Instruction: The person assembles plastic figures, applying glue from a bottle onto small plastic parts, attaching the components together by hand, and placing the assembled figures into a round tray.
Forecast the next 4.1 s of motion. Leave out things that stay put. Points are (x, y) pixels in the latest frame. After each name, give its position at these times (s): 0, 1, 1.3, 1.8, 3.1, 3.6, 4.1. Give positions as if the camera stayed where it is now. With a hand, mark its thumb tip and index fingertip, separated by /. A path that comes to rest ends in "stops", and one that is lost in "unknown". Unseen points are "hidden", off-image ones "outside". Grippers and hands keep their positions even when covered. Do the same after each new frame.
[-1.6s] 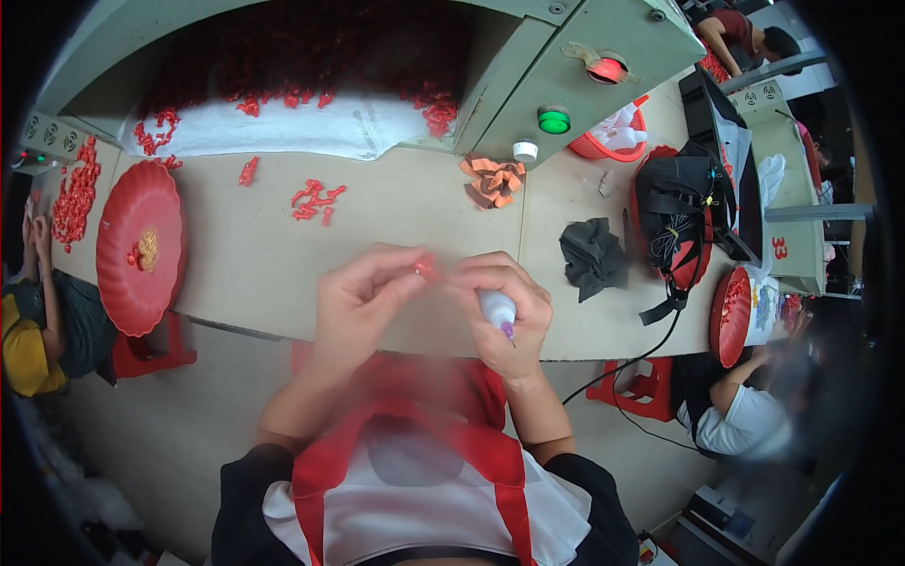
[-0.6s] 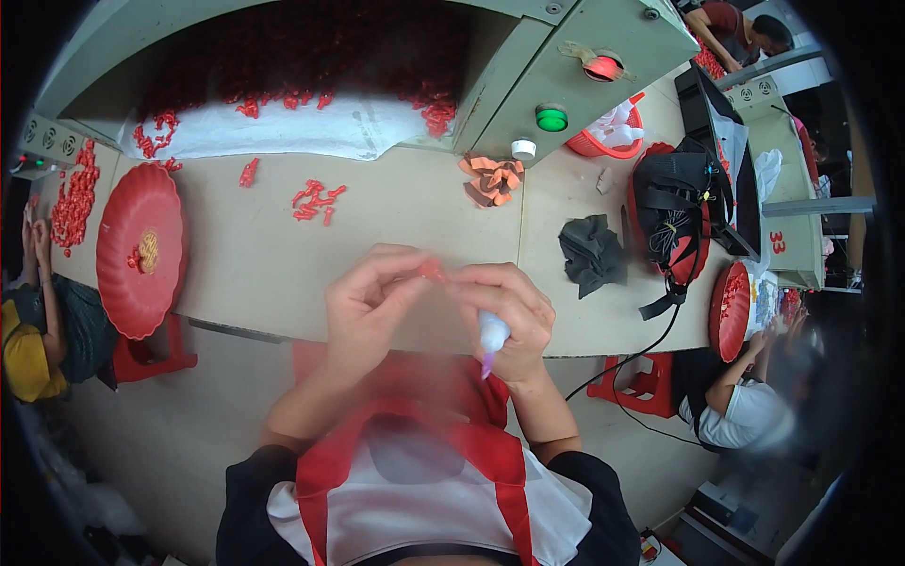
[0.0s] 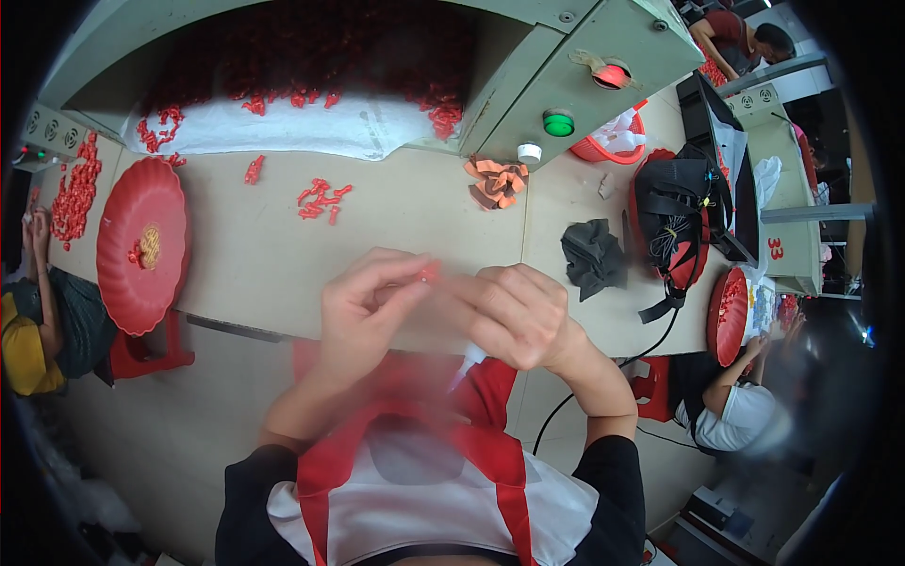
glue bottle with purple nozzle: (472, 357) (489, 315) (479, 333) (504, 305) (501, 298) (498, 314) (493, 300)
left hand: (418, 288)/(426, 261) (416, 286)/(412, 264) (413, 289)/(413, 276) (414, 290)/(411, 269) (420, 287)/(424, 261) (416, 282)/(424, 257) (419, 276)/(425, 248)
right hand: (467, 308)/(461, 299) (457, 282)/(463, 270) (451, 293)/(456, 279) (451, 294)/(455, 272) (447, 284)/(454, 274) (443, 294)/(459, 283) (447, 283)/(457, 258)

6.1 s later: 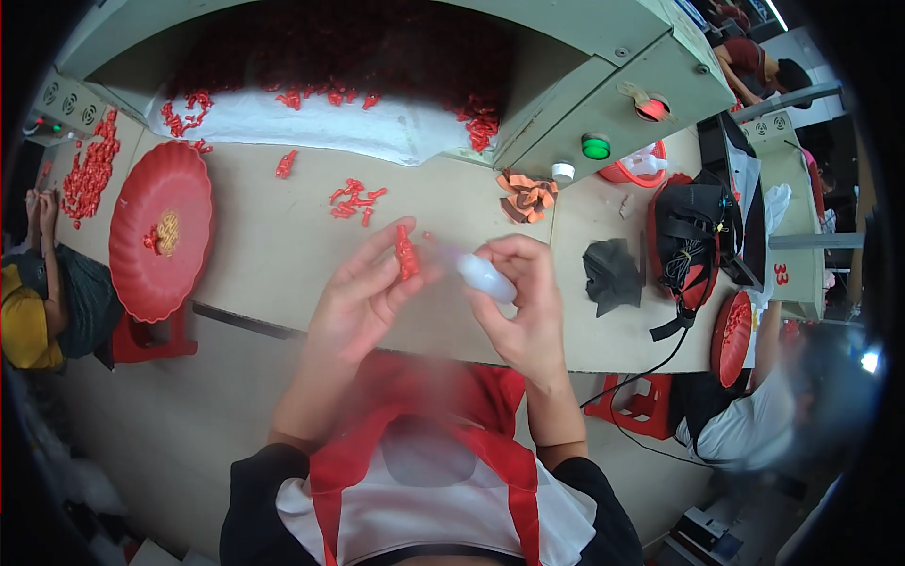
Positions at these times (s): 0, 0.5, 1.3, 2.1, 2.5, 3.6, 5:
glue bottle with purple nozzle: (485, 276) (500, 357) (499, 355) (497, 357) (495, 353) hidden (546, 293)
red plastic figure body: (406, 255) (416, 266) (420, 266) (419, 265) (418, 265) (363, 251) (451, 277)
left hand: (384, 259)/(407, 228) (406, 269)/(426, 238) (410, 272)/(420, 239) unknown
right hand: (470, 283)/(492, 245) (476, 345)/(487, 315) (471, 342)/(484, 314) (467, 344)/(479, 317) (467, 340)/(480, 313) (439, 103)/(451, 98) (490, 297)/(499, 282)

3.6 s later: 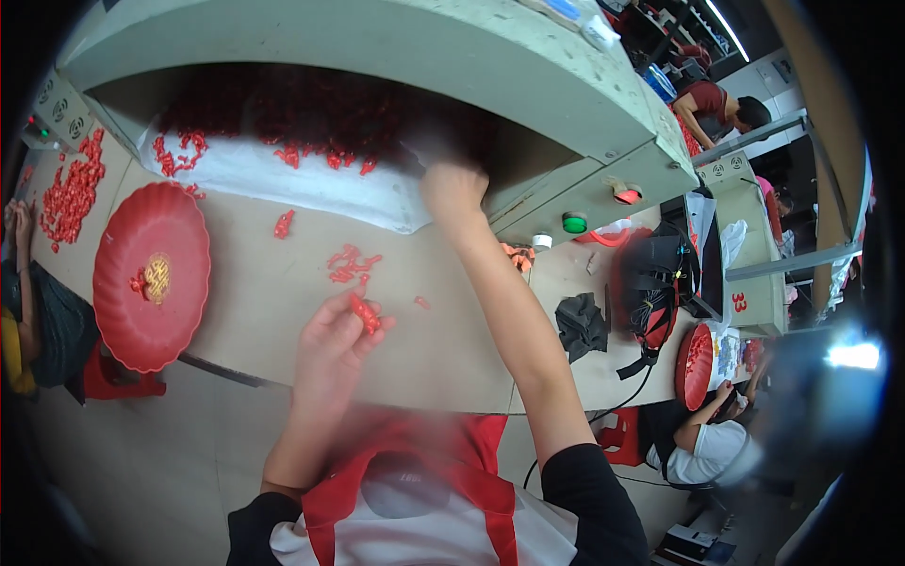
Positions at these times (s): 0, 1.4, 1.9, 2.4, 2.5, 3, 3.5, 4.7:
glue bottle with purple nozzle: hidden (531, 349) (526, 350) (528, 370) (531, 364) (530, 370) (524, 356) (520, 363)
red plastic figure body: (365, 314) (446, 338) (449, 336) (454, 338) (454, 338) (453, 343) stops
left hand: (352, 316)/(358, 287) (436, 342)/(442, 315) (442, 346)/(449, 317) (446, 349)/(455, 325) (447, 350)/(456, 328) (446, 358)/(453, 331) (440, 358)/(448, 337) (438, 350)/(446, 333)
right hand: (425, 167)/(436, 162) (482, 356)/(491, 342) (476, 355)/(491, 345) (483, 355)/(495, 348) (484, 357)/(495, 346) (482, 357)/(490, 345) (475, 357)/(484, 344) (474, 360)/(481, 344)

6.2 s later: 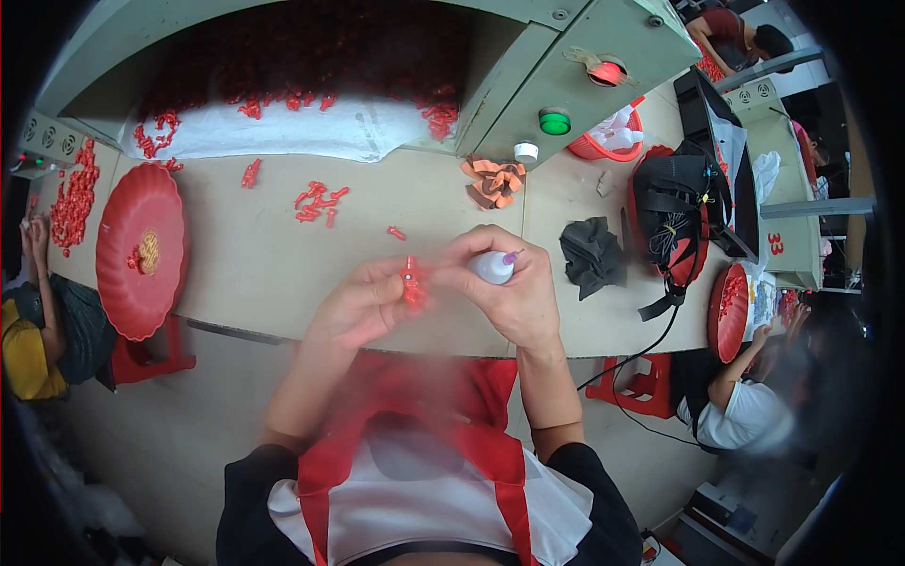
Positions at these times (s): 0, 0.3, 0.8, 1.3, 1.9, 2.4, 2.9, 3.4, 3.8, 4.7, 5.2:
glue bottle with purple nozzle: (492, 266) (487, 252) (492, 257) (495, 269) (489, 267) (485, 263) (501, 337) (482, 347) (480, 344) (476, 340) (425, 228)
red plastic figure body: (413, 289) (401, 277) (387, 254) (403, 271) (425, 295) (420, 287) (406, 259) (397, 262) (396, 262) (393, 264) (338, 254)
left hand: (393, 278)/(425, 266) (377, 261)/(416, 261) (362, 246)/(400, 235) (387, 269)/(408, 250) (432, 303)/(425, 276) (423, 297)/(417, 264) (407, 284)/(405, 243) (403, 288)/(396, 245) (403, 288)/(395, 247) (398, 285)/(392, 246) (339, 273)/(337, 236)
right hand: (443, 272)/(448, 257) (442, 260)/(444, 244) (450, 259)/(450, 246) (450, 267)/(451, 255) (449, 275)/(439, 269) (448, 274)/(445, 259) (481, 331)/(501, 293) (467, 337)/(476, 306) (467, 336)/(471, 308) (464, 332)/(466, 302) (416, 239)/(421, 223)

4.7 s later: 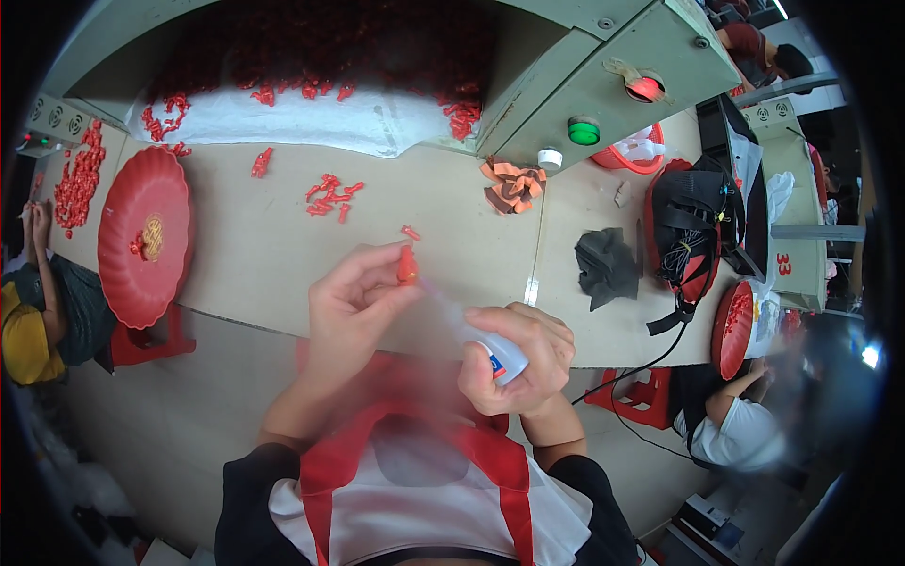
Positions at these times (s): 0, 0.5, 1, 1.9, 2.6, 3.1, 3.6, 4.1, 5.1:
glue bottle with purple nozzle: (489, 351) (439, 228) (492, 263) (491, 300) (492, 292) (482, 286) (533, 230) (490, 288) (492, 312)
red plastic figure body: (406, 266) (349, 252) (388, 266) (412, 279) (424, 280) (424, 297) (405, 292) (424, 302) (452, 343)
small red plastic limb: (409, 232) (409, 229) (413, 247) (423, 290) hidden hidden hidden hidden hidden
orange and brown crumpled sandpaper: (512, 187) (512, 187) (512, 187) (512, 187) (512, 187) (512, 187) (513, 187) (379, 261) (432, 291)
left hand: (409, 288)/(406, 247) (349, 272)/(348, 233) (389, 290)/(384, 249) (405, 296)/(411, 265) (419, 298)/(431, 263) (419, 319)/(430, 279) (378, 275)/(422, 273) (401, 287)/(423, 257) (454, 315)/(471, 305)
right hand: (477, 342)/(482, 312) (428, 239)/(435, 223) (436, 274)/(433, 253) (428, 307)/(446, 294) (436, 305)/(461, 288) (428, 318)/(462, 282) (490, 238)/(509, 220) (449, 292)/(447, 266) (469, 335)/(473, 312)

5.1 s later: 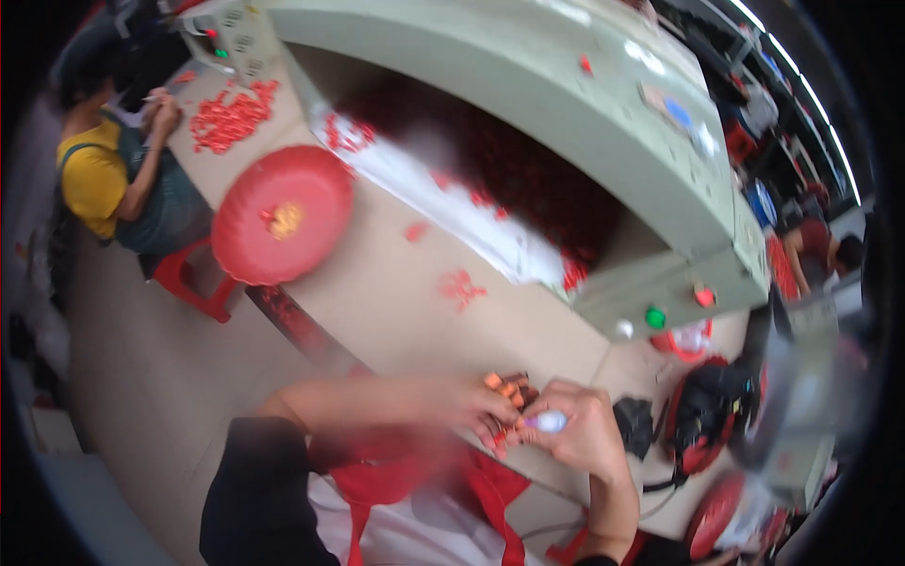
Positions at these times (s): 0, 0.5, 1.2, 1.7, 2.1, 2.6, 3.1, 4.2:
glue bottle with purple nozzle: (547, 422) (607, 398) (596, 398) (602, 404) (555, 405) (550, 429) (536, 413) (565, 450)
red plastic figure body: (502, 436) (518, 355) (521, 351) (484, 335) (545, 374) (554, 386) (526, 371) (322, 204)
orange and brown crumpled sandpaper: (511, 391) (612, 360) stops
red plastic figure body: (416, 231) (416, 231) (416, 231) (416, 231) (416, 231) (416, 231) (416, 231) (519, 373)
left hand: (516, 415)/(527, 414) (469, 336)/(504, 345) (462, 326)/(499, 341) (436, 310)/(475, 319) (485, 355)/(506, 363) (499, 391)/(510, 377) (480, 371)/(489, 360) (505, 368)/(521, 352)
right hand: (522, 433)/(534, 416) (585, 382)/(607, 375) (581, 383)/(595, 378) (582, 388)/(593, 382) (520, 394)/(524, 381) (519, 404)/(532, 399) (506, 396)/(518, 382) (548, 446)/(575, 422)

